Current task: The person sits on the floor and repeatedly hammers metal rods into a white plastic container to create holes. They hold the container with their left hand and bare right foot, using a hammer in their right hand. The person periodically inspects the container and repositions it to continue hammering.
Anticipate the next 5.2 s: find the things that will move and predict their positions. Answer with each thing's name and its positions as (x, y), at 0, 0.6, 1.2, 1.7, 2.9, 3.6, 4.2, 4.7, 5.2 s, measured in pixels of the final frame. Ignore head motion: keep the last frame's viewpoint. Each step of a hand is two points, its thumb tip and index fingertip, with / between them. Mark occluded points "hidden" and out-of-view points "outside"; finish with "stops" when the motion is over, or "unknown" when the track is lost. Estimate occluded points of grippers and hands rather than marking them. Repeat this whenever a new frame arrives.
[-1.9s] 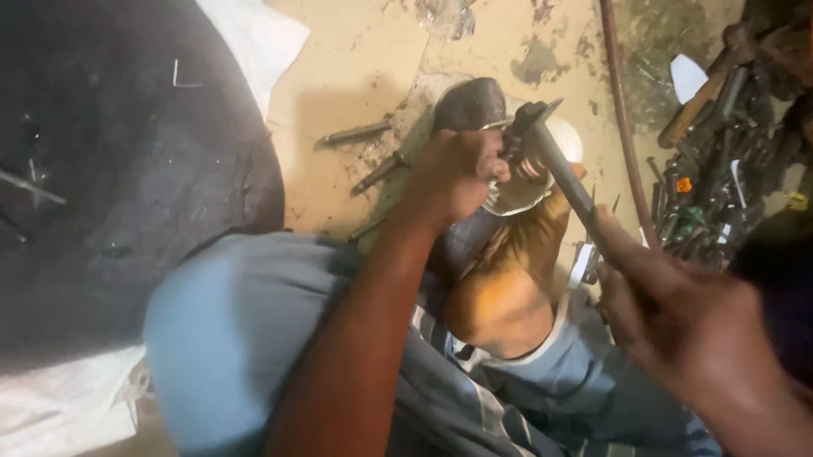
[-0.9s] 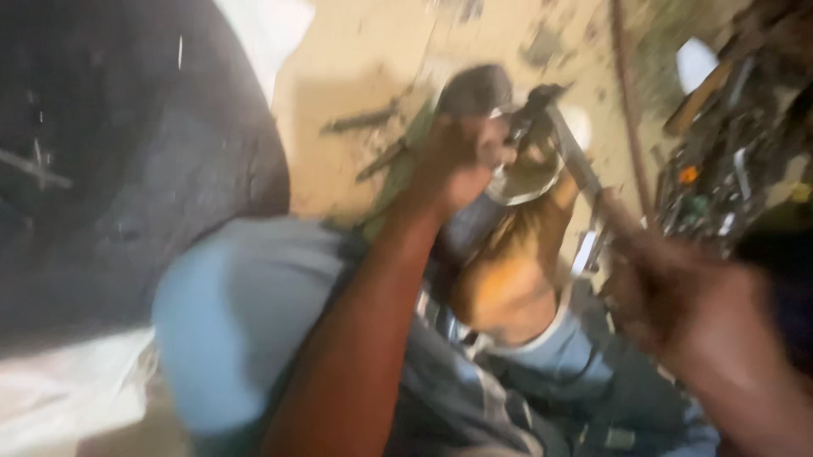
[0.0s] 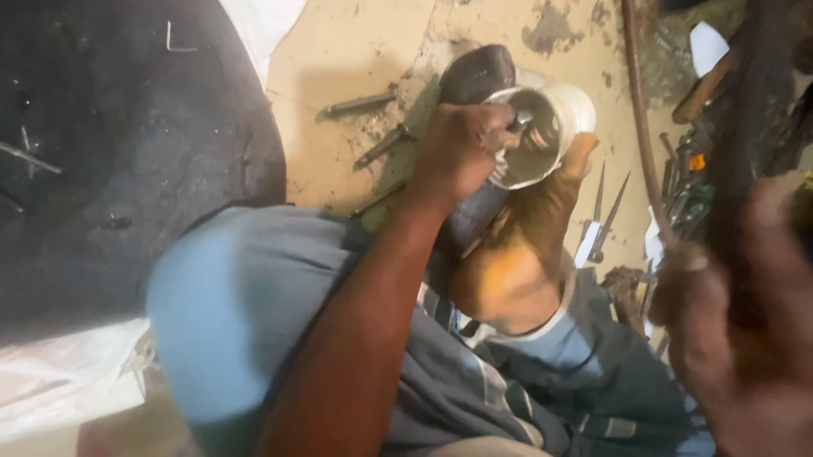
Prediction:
small hammer with dark handle: (750, 127) (736, 133) (577, 180) (733, 123) (706, 131) (562, 162) (565, 157) (567, 172) (560, 150)
metal punch rod: (520, 122) (517, 116) (512, 129) (520, 110) (528, 102) (507, 122) (510, 121) (510, 123) (516, 127)
left hand: (508, 139)/(495, 140) (504, 135)/(508, 124) (505, 134)/(501, 134) (508, 125)/(503, 116) (497, 136)/(507, 118) (508, 118)/(500, 125) (500, 115)/(506, 105) (503, 126)/(499, 126) (493, 125)/(506, 104)
right hand: (643, 278)/(659, 216) (637, 276)/(651, 218) (596, 275)/(599, 216) (701, 268)/(757, 186) (631, 266)/(612, 211) (598, 260)/(598, 215) (618, 258)/(616, 212) (625, 289)/(604, 218) (581, 274)/(590, 221)

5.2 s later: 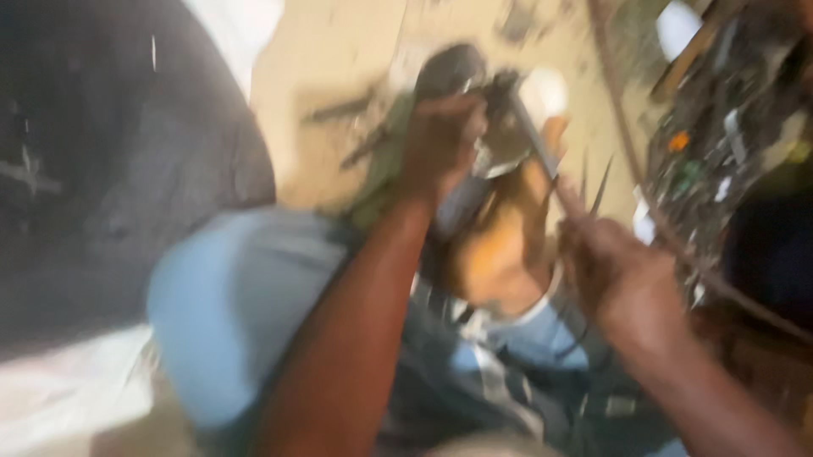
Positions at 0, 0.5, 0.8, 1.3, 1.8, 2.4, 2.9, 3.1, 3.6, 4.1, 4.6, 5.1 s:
small hammer with dark handle: (539, 147) (541, 148) (569, 190) (562, 435) outside hidden hidden hidden hidden outside outside hidden
white embossed container: (518, 121) (518, 121) (518, 121) (518, 121) (594, 116) outside outside outside outside outside (602, 432) (539, 336)
metal punch rod: (489, 127) (490, 129) (491, 130) hidden hidden (468, 192) stops
left hand: (478, 130)/(489, 109) (481, 123)/(482, 121) (485, 115)/(501, 94) (478, 112)/(485, 29) (624, 163)/(645, 47) outside outside outside outside outside outside/(603, 436) (561, 451)/(661, 339)
right hand: (571, 266)/(573, 213) (578, 252)/(581, 206) (595, 258)/(607, 212) (612, 203)/(545, 161) outside/(764, 292) outside outside outside outside outside outside/(648, 410) (569, 420)/(577, 343)

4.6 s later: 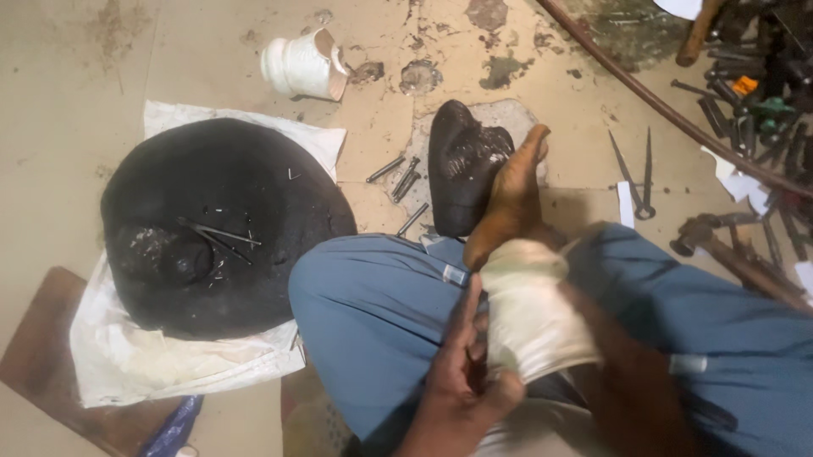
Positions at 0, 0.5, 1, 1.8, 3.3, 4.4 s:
white embossed container: (533, 315) (500, 266) (604, 291) (603, 330) (471, 150) (452, 158)
small black support block: (464, 165) (464, 165) (464, 165) (473, 193) (449, 187) (452, 149)
metal punch rod: (408, 187) (408, 187) (414, 168) hidden (357, 181) (357, 181)
metal punch rod: (385, 169) (385, 169) (388, 168) (355, 170) stops
metal punch rod: (404, 176) (404, 176) (407, 165) hidden (348, 168) (348, 168)
left hand: (523, 373)/(470, 287) (461, 307)/(465, 213) (427, 219)/(429, 159) (476, 127)/(455, 98) (418, 182)/(419, 199) (449, 170)/(398, 154)
right hand: (577, 340)/(571, 294) (539, 326)/(542, 268) (624, 321)/(630, 302) (567, 269)/(561, 252) (504, 147)/(491, 126) (485, 118)/(482, 102)

